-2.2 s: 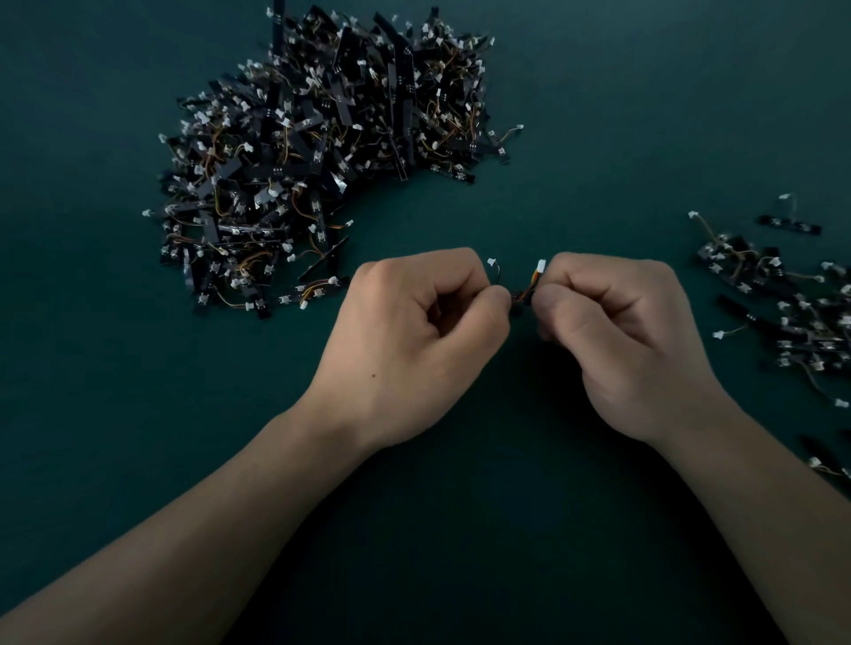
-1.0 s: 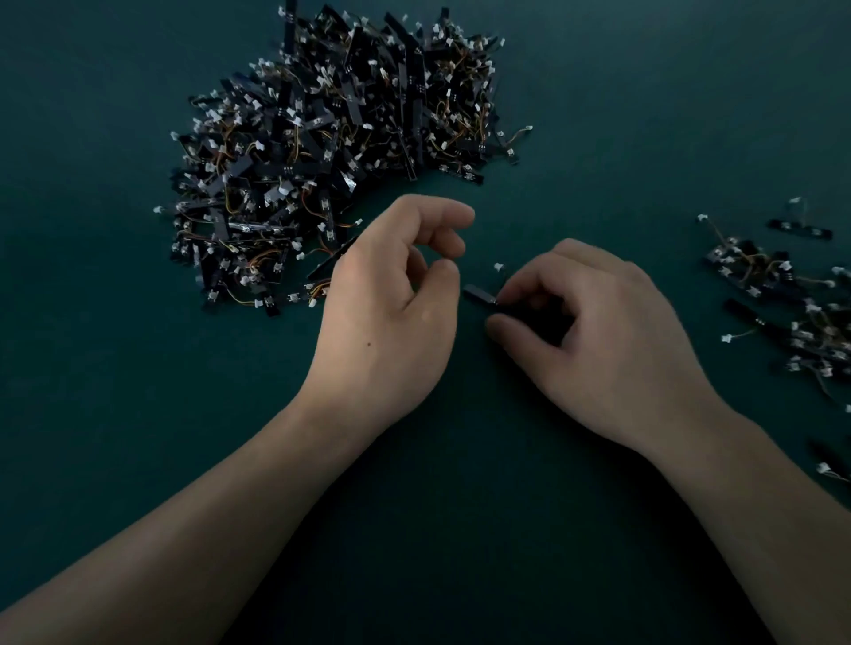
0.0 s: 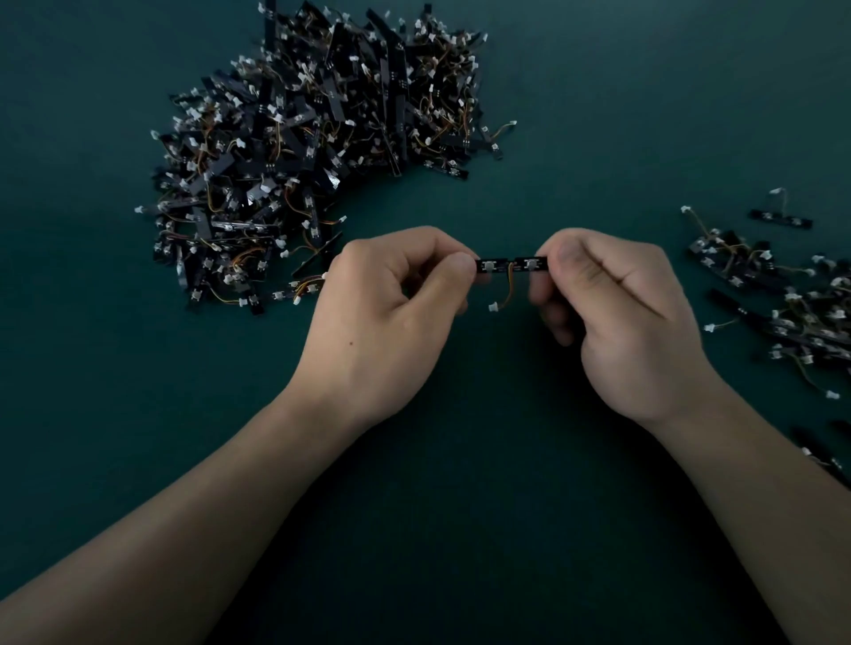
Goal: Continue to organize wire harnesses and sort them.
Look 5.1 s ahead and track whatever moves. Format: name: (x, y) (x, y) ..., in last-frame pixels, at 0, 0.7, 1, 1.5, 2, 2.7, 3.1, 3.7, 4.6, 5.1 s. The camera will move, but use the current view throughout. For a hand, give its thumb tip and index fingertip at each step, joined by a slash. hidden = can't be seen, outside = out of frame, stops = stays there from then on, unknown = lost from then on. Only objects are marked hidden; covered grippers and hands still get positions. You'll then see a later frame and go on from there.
black strip wire harness: (511, 265) (502, 291) (505, 288) (510, 286) (503, 303) hidden hidden hidden hidden hidden
black strip wire harness: hidden hidden hidden hidden hidden hidden (460, 295) (493, 297) (500, 279) (499, 277)
left hand: (456, 256)/(479, 292) (459, 260)/(453, 320) (475, 269)/(458, 315) (477, 278)/(464, 327) (470, 277)/(464, 321) (439, 282)/(450, 282) (440, 270)/(449, 265) (470, 279)/(474, 273) (456, 259)/(463, 320) (474, 268)/(467, 328)
right hand: (557, 234)/(536, 298) (542, 270)/(537, 323) (524, 275)/(532, 318) (529, 273)/(540, 310) (518, 294)/(563, 345) (547, 248)/(522, 252) (454, 327)/(480, 306) (502, 291)/(500, 329) (527, 252)/(530, 315) (537, 245)/(528, 310)

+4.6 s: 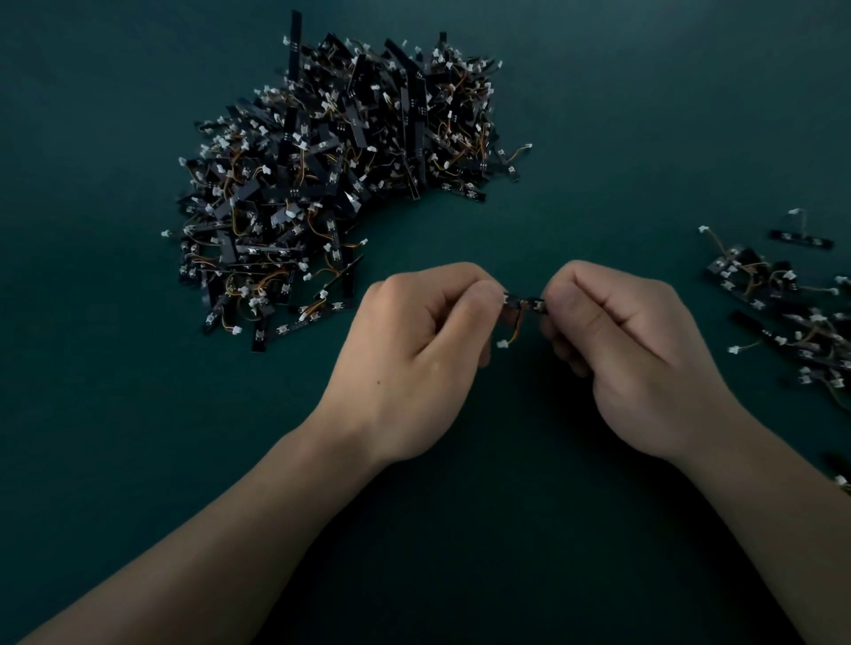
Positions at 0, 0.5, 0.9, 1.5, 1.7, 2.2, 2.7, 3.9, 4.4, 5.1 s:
black strip wire harness: (524, 303) (524, 301) (524, 314) (520, 329) (552, 286) hidden hidden hidden hidden hidden
left hand: (480, 284)/(486, 343) (499, 293)/(491, 352) (499, 302)/(483, 357) (489, 304)/(467, 353) (465, 272)/(456, 205) (459, 299)/(417, 239) (457, 295)/(453, 262) (487, 290)/(492, 292) (423, 284)/(437, 247) (452, 262)/(479, 250)
right hand: (551, 277)/(554, 339) (562, 270)/(553, 334) (536, 307)/(547, 349) (522, 328)/(570, 378) (561, 297)/(576, 367) (600, 262)/(560, 278) (593, 265)/(551, 281) (506, 311)/(511, 319) (505, 328)/(501, 320) (502, 328)/(507, 339)

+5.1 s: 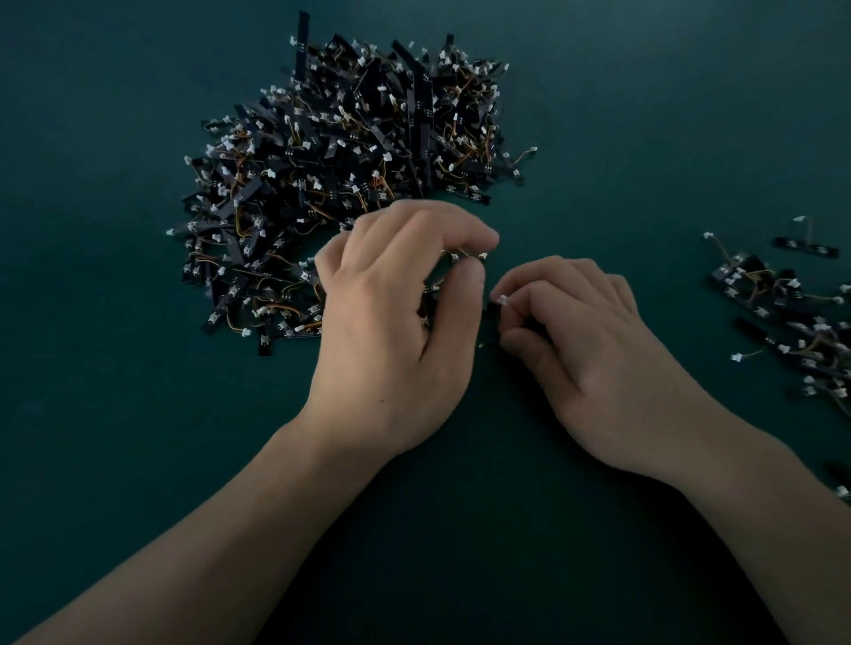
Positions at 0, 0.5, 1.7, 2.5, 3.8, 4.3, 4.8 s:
black strip wire harness: (495, 309) (528, 308) (520, 299) (518, 312) hidden hidden hidden
black strip wire harness: hidden hidden hidden hidden (471, 307) (525, 295) (528, 285)
left hand: (456, 265)/(483, 254) (527, 317)/(519, 298) (462, 287)/(474, 327) (483, 295)/(473, 330) (449, 307)/(461, 292) (499, 289)/(510, 277) (493, 288)/(505, 264)
right hand: (505, 332)/(510, 343) (547, 288)/(541, 302) (561, 282)/(554, 341) (531, 310)/(550, 353) (617, 260)/(652, 177) (537, 299)/(530, 339) (570, 278)/(534, 320)

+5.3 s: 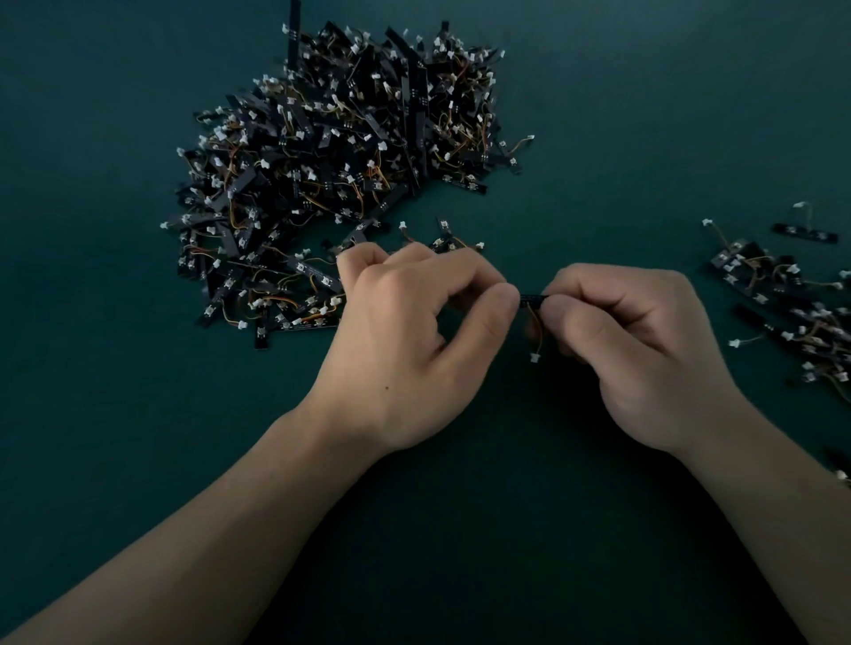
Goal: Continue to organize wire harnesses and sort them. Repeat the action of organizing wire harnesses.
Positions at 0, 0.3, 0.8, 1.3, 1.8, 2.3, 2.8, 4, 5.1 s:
black strip wire harness: (531, 301) (533, 305) (527, 310) (531, 313) (533, 312) (559, 285) hidden hidden hidden
left hand: (502, 279)/(510, 311) (508, 286)/(503, 321) (499, 292)/(501, 326) (499, 298)/(502, 328) (490, 296)/(499, 325) (482, 274)/(503, 278) (448, 263)/(459, 235) (493, 260)/(496, 236) (490, 282)/(510, 309)
right hand: (547, 296)/(544, 344) (548, 302)/(541, 345) (546, 304)/(548, 355) (549, 310)/(556, 359) (551, 312)/(560, 367) (573, 297)/(607, 366) (534, 293)/(513, 293) (552, 276)/(535, 294) (555, 272)/(546, 325)

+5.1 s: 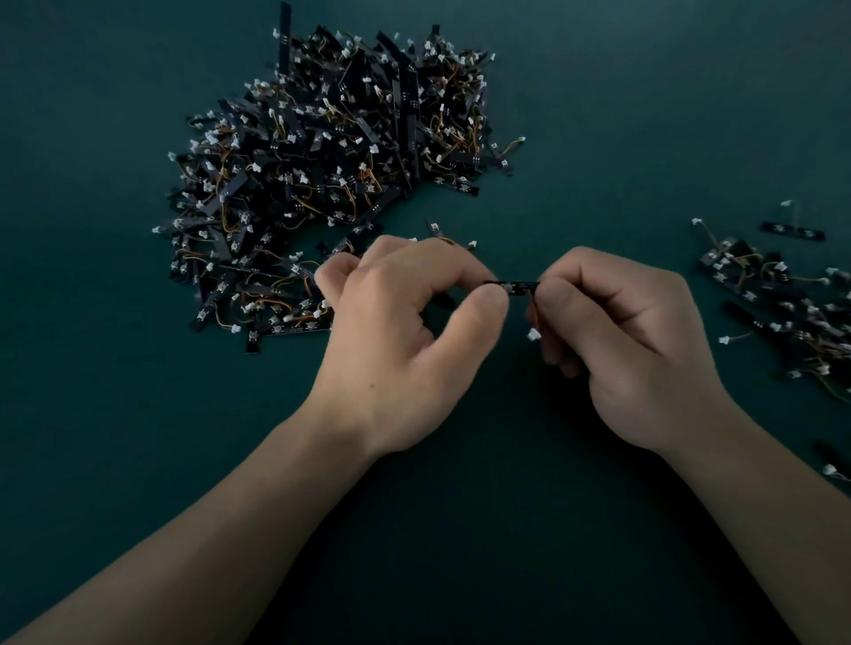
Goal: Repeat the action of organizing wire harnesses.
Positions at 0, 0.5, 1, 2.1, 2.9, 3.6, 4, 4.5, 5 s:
black strip wire harness: (437, 233) (437, 233) (437, 233) (437, 233) (548, 260) (532, 271) (518, 283) (521, 273) (525, 293)
left hand: (481, 283)/(502, 309) (479, 289)/(469, 344) (479, 286)/(471, 337) (468, 306)/(460, 275) (499, 299)/(521, 253) (507, 278)/(512, 295) (478, 280)/(480, 308) (460, 269)/(468, 298) (483, 275)/(480, 315)
right hand: (545, 271)/(537, 325) (540, 286)/(529, 341) (540, 290)/(533, 344) (554, 270)/(530, 276) (558, 279)/(568, 183) (551, 267)/(545, 250) (533, 290)/(533, 297) (559, 275)/(541, 335) (558, 281)/(548, 335)

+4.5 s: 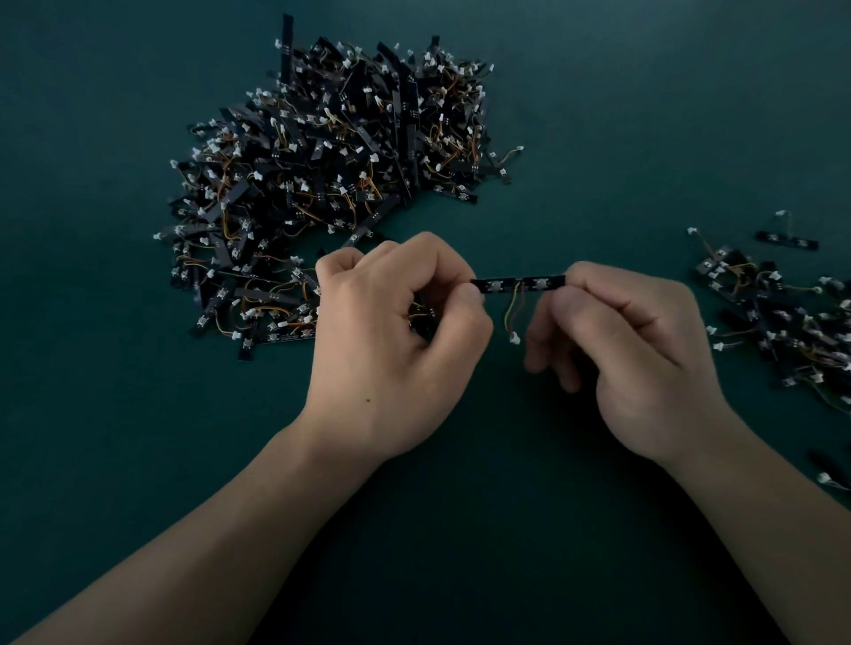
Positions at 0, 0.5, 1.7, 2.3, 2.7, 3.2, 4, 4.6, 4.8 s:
black strip wire harness: (519, 285) (523, 304) (518, 318) hidden hidden hidden hidden hidden hidden
black strip wire harness: hidden hidden hidden hidden hidden (528, 303) (515, 304) (511, 316) (509, 321)
left hand: (459, 278)/(467, 307) (482, 284)/(478, 324) (484, 290)/(479, 326) (435, 300)/(428, 284) (486, 290)/(480, 289) (497, 308)/(501, 288) (475, 285)/(478, 327) (478, 301)/(473, 336) (474, 304)/(469, 339)
right hand: (556, 284)/(539, 343) (556, 291)/(546, 343) (532, 325)/(564, 381) (586, 275)/(565, 225) (553, 282)/(514, 273) (560, 276)/(544, 329) (550, 294)/(544, 348) (529, 314)/(548, 370) (526, 321)/(544, 377)

